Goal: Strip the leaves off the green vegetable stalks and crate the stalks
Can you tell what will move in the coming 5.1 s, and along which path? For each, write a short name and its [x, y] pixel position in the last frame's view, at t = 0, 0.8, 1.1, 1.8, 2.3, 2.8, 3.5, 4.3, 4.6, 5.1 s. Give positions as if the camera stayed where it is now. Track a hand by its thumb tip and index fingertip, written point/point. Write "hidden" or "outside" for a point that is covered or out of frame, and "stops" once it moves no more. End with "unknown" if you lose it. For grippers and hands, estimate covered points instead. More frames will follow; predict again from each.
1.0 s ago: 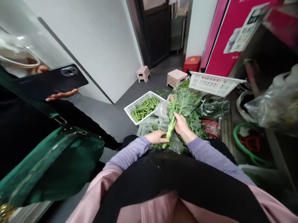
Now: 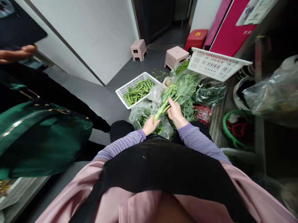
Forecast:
long green broccolini stalk: [163, 107] [161, 103] [160, 103] [161, 102] [165, 105] [157, 103] [162, 105] [160, 104] [162, 106] [161, 106]
bunch of large green leaves: [184, 89] [176, 100] [177, 90] [176, 91] [162, 100] [187, 97] hidden hidden hidden hidden
left hand: [160, 120]/[157, 118] [155, 111]/[157, 117] [155, 111]/[157, 118] [156, 112]/[155, 120] [158, 115]/[157, 122] [153, 111]/[154, 119] [156, 114]/[156, 122] [156, 117]/[154, 117] [156, 119]/[154, 117] [153, 118]/[152, 116]
right hand: [169, 98]/[169, 99] [168, 108]/[169, 106] [170, 97]/[169, 102] [168, 99]/[168, 100] [158, 120]/[160, 117] [183, 102]/[188, 100] [162, 106]/[163, 105] [164, 99]/[166, 98] [167, 97]/[169, 98] [167, 96]/[169, 99]

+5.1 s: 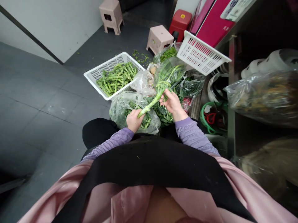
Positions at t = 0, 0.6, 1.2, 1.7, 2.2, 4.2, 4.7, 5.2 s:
long green broccolini stalk: [155, 101] [145, 102] hidden hidden hidden hidden hidden hidden
broad dark green leaf: hidden hidden hidden hidden hidden [165, 89] [170, 95] [167, 96]
left hand: [144, 114]/[142, 111] [146, 116]/[144, 117] [138, 108]/[138, 108] [142, 117]/[143, 118] [151, 101]/[152, 99] [145, 106]/[145, 101] [147, 108]/[148, 102] [144, 107]/[144, 100]
right hand: [165, 89]/[165, 93] [156, 100]/[158, 100] unknown

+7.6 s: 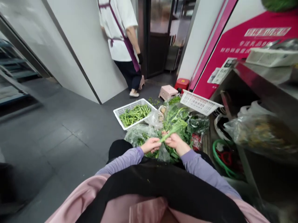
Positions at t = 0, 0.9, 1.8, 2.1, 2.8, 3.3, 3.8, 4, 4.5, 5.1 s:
branching green broccolini stalk: [170, 133] [161, 116] [161, 123] [161, 123] [164, 125] [164, 126] [172, 130] [175, 128] [188, 125] [184, 127]
left hand: [163, 144]/[159, 146] [168, 131]/[166, 134] [167, 137]/[165, 139] [168, 135]/[167, 136] [168, 137]/[167, 140] [168, 139]/[167, 141] [172, 145]/[172, 146] [177, 142]/[176, 143] [188, 137]/[193, 139] [180, 138]/[186, 141]
right hand: [165, 133]/[167, 132] [169, 129]/[172, 129] [166, 133]/[168, 132] [168, 134]/[170, 132] [169, 132]/[171, 135] [169, 132]/[169, 134] [174, 135]/[175, 136] [180, 134]/[182, 139] [216, 142]/[218, 148] [192, 121]/[194, 123]

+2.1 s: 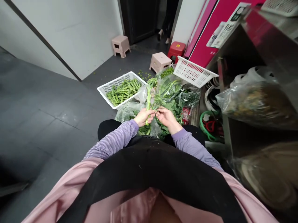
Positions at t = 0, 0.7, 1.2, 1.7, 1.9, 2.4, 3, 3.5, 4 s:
branching green broccolini stalk: [149, 99] [152, 101] [152, 102] [160, 106] [163, 103] [178, 99] [173, 101] [173, 101] hidden
left hand: [156, 111]/[155, 113] [156, 114]/[155, 117] [156, 116]/[156, 118] [161, 121]/[161, 122] [165, 117]/[165, 118] [177, 112]/[181, 113] [169, 114]/[174, 115] [167, 116]/[170, 118] unknown
right hand: [156, 111]/[158, 108] [157, 109]/[160, 111] [157, 109]/[157, 111] [163, 111]/[164, 112] [169, 110]/[171, 114] [202, 114]/[203, 119] [182, 94]/[184, 97] [180, 96]/[182, 98] [174, 115]/[177, 115]

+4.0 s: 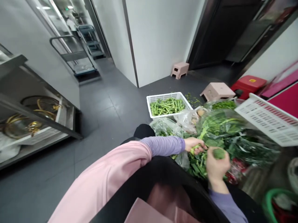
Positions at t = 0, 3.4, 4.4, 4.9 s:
right hand: [210, 145]/[214, 146] [245, 176]/[244, 186] [185, 140]/[184, 139] [184, 143]/[183, 141]

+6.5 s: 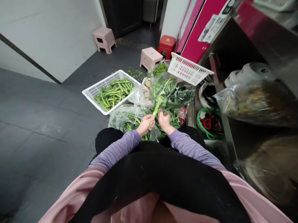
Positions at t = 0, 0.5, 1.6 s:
left hand: [155, 117]/[154, 118] [151, 112]/[155, 115] [155, 118]/[153, 116]
right hand: [158, 112]/[156, 115] [162, 103]/[162, 108] [158, 102]/[159, 103]

